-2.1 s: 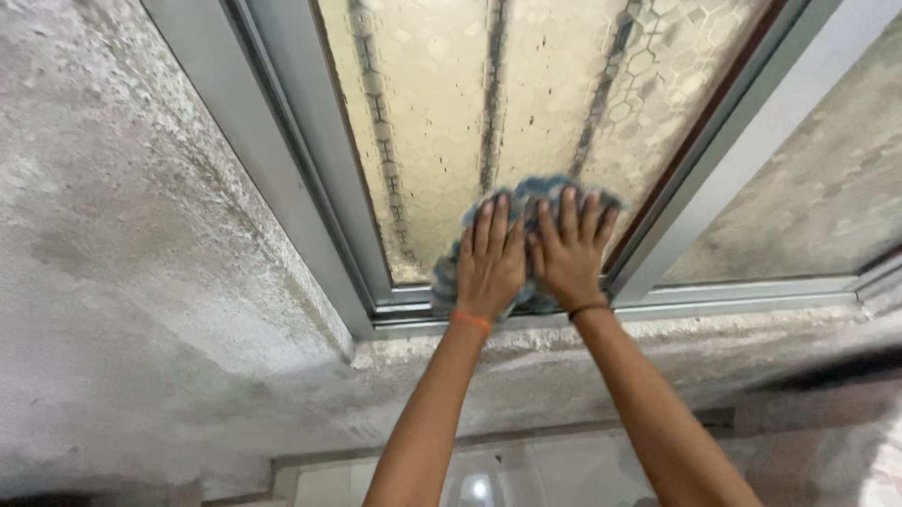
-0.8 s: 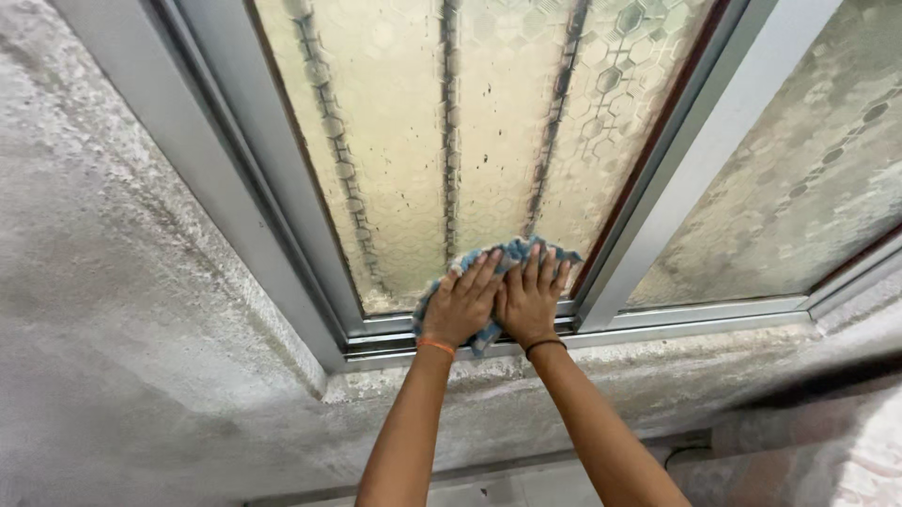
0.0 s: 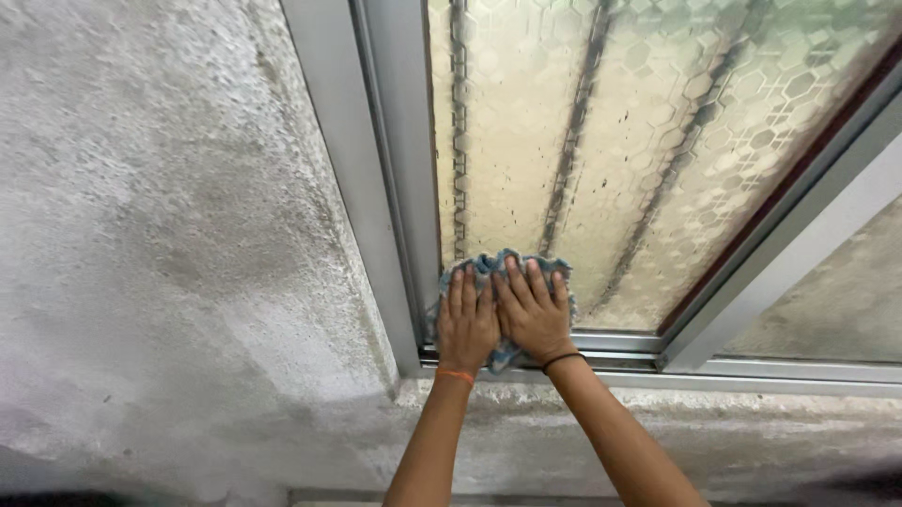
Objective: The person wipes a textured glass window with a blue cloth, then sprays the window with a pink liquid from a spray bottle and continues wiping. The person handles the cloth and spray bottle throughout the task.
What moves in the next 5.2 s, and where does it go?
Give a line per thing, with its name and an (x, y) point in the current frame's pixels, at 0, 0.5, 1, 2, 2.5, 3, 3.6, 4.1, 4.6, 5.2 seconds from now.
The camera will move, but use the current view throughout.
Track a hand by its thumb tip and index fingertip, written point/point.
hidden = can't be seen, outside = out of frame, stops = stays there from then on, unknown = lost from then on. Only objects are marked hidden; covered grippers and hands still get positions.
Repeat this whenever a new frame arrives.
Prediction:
blue and beige zigzag cloth: (500, 306) (557, 159) (597, 191) (655, 104) (502, 29) (620, 117) outside outside outside outside
left hand: (495, 299)/(488, 272) (547, 138)/(538, 85) (602, 168)/(632, 111) (694, 68)/outside outside (672, 58)/outside outside outside outside outside
right hand: (499, 294)/(496, 266) (568, 123)/(565, 68) (633, 154)/(675, 101) (698, 72)/outside outside (647, 84)/(708, 13) outside outside outside outside

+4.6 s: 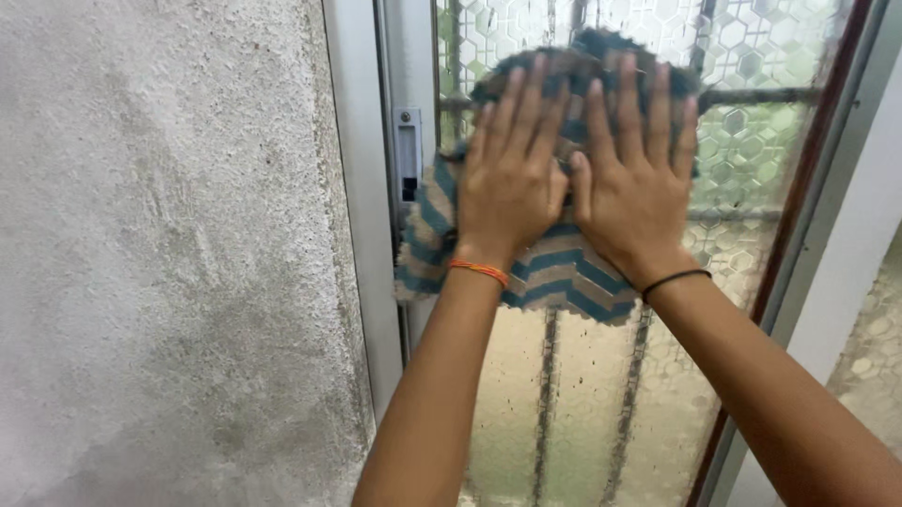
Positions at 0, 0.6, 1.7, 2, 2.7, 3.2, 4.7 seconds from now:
blue and beige zigzag cloth: (552, 183) (631, 187) (653, 325) (649, 354) (671, 393) outside outside
left hand: (548, 161)/(557, 87) (646, 155)/(636, 88) (665, 297)/(664, 247) (662, 337)/(671, 294) (660, 379)/(676, 344) outside unknown
right hand: (579, 157)/(598, 80) (660, 158)/(681, 89) (674, 300)/(689, 253) (673, 343)/(702, 302) (694, 383)/(694, 340) outside unknown

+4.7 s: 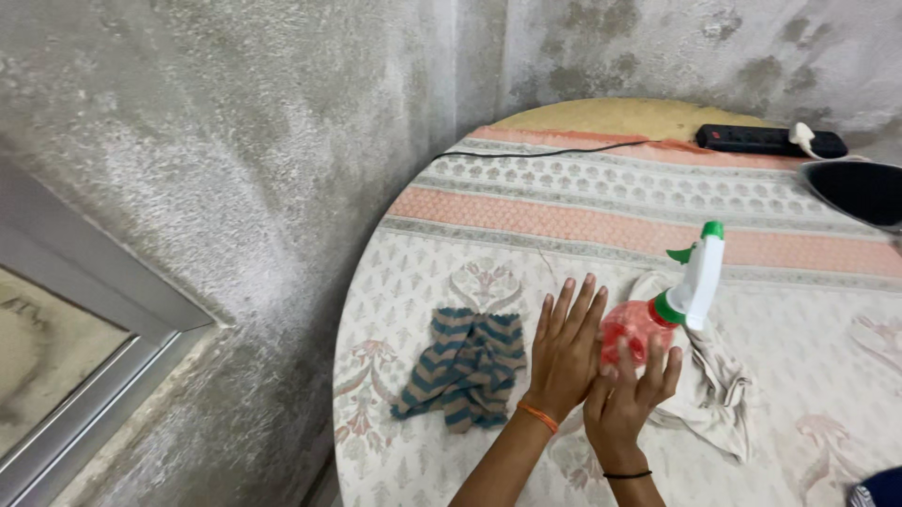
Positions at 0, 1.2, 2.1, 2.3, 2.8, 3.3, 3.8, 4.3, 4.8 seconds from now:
pink spray bottle with white and green trigger: (648, 321) (596, 313) outside hidden hidden hidden hidden hidden hidden
left hand: (599, 333)/(600, 290) (643, 404)/(576, 328) unknown
right hand: (608, 366)/(627, 338) (594, 339)/(606, 260) unknown

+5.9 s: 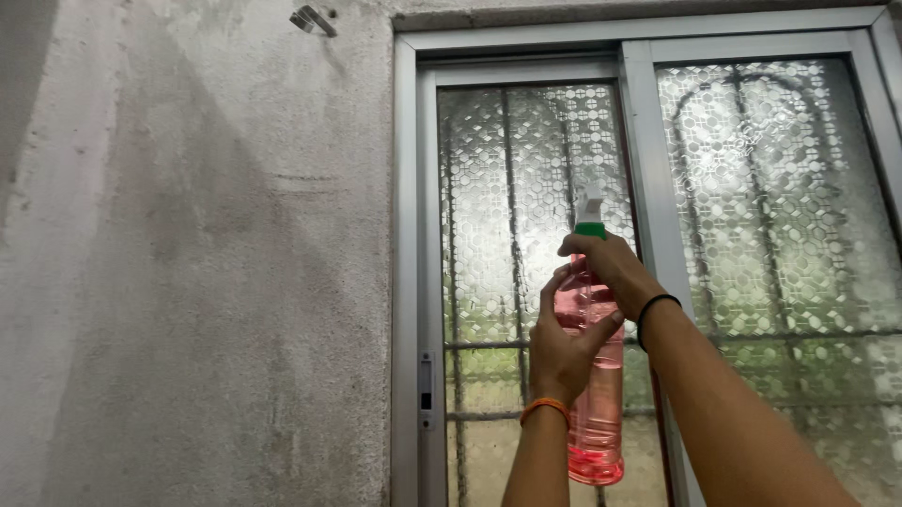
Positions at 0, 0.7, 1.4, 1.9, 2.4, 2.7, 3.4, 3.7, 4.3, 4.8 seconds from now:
pink spray bottle with white and green trigger: (592, 338) (550, 343) (515, 341) (512, 287) (587, 355) (655, 372) (716, 420) (767, 413) (741, 290) (707, 258)
left hand: (629, 316)/(578, 266) (581, 319)/(529, 275) (549, 327)/(496, 273) (543, 275)/(482, 220) (631, 348)/(566, 277) (727, 366)/(630, 280) (868, 390)/(661, 301) (881, 396)/(717, 313) (801, 275)/(698, 219) (755, 264)/(679, 205)
right hand: (565, 251)/(569, 255) (519, 256)/(521, 263) (490, 256)/(494, 258) (476, 200)/(486, 199) (556, 262)/(563, 261) (602, 261)/(605, 266) (634, 281)/(622, 286) (687, 294)/(679, 300) (696, 200)/(697, 207) (688, 189)/(681, 191)

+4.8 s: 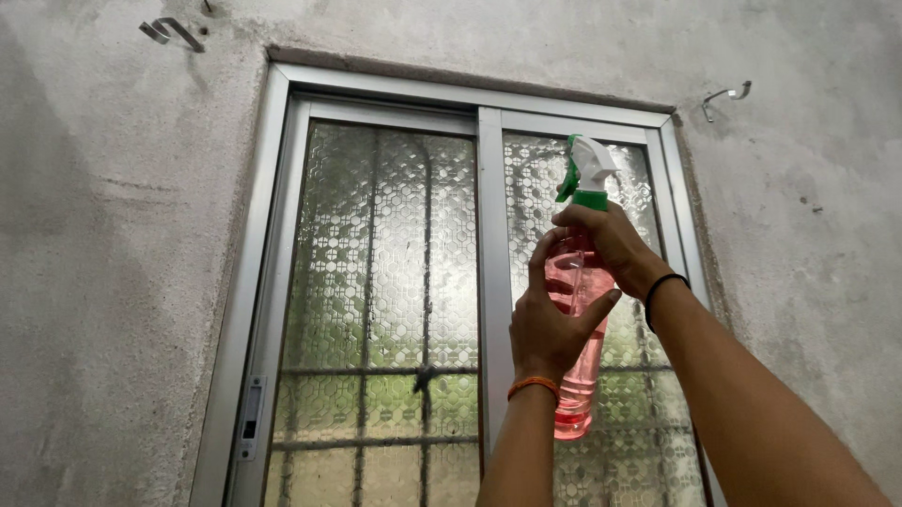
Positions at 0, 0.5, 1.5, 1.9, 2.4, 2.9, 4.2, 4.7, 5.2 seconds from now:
pink spray bottle with white and green trigger: (579, 289) (585, 277) (650, 281) (664, 280) (646, 280) (586, 291) (592, 333) (666, 363) (620, 391)
left hand: (619, 297)/(554, 234) (618, 287)/(567, 228) (684, 295)/(636, 239) (698, 292)/(649, 237) (679, 284)/(626, 236) (619, 284)/(570, 238) (629, 321)/(582, 277) (705, 348)/(653, 301) (666, 374)/(605, 327)
right hand: (562, 218)/(559, 222) (573, 215)/(572, 214) (642, 220)/(640, 222) (656, 220)/(656, 221) (627, 218)/(626, 221) (563, 222)/(561, 223) (569, 266)/(570, 268) (643, 286)/(643, 293) (587, 319)/(587, 322)

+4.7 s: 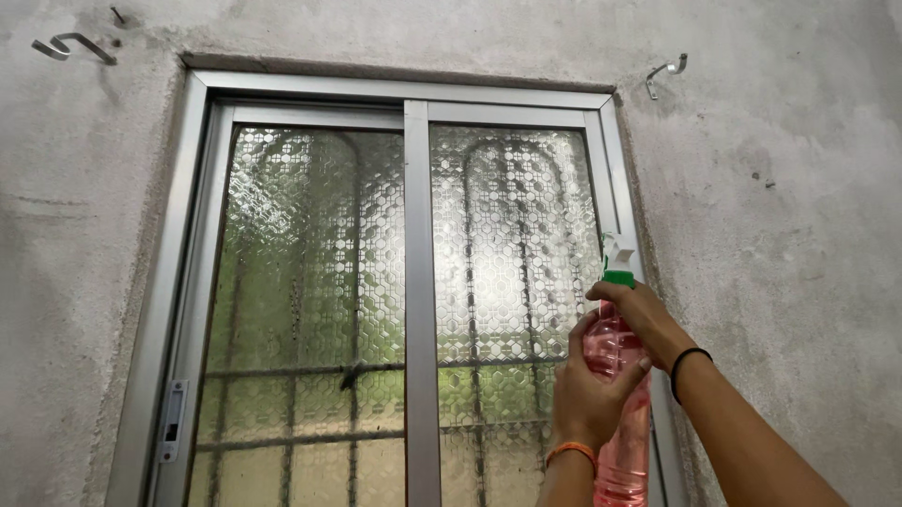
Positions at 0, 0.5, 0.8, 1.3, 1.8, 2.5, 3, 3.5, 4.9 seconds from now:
pink spray bottle with white and green trigger: (619, 377) (569, 411) (568, 437) (608, 435) (634, 446) outside hidden hidden hidden
left hand: (652, 362)/(601, 311) (609, 394)/(550, 342) (607, 420)/(544, 363) (637, 424)/(583, 371) (659, 426)/(601, 384) outside unknown
right hand: (596, 293)/(600, 300) (536, 331)/(540, 334) (529, 351)/(531, 357) (582, 355)/(585, 360) (593, 347)/(611, 356) outside unknown

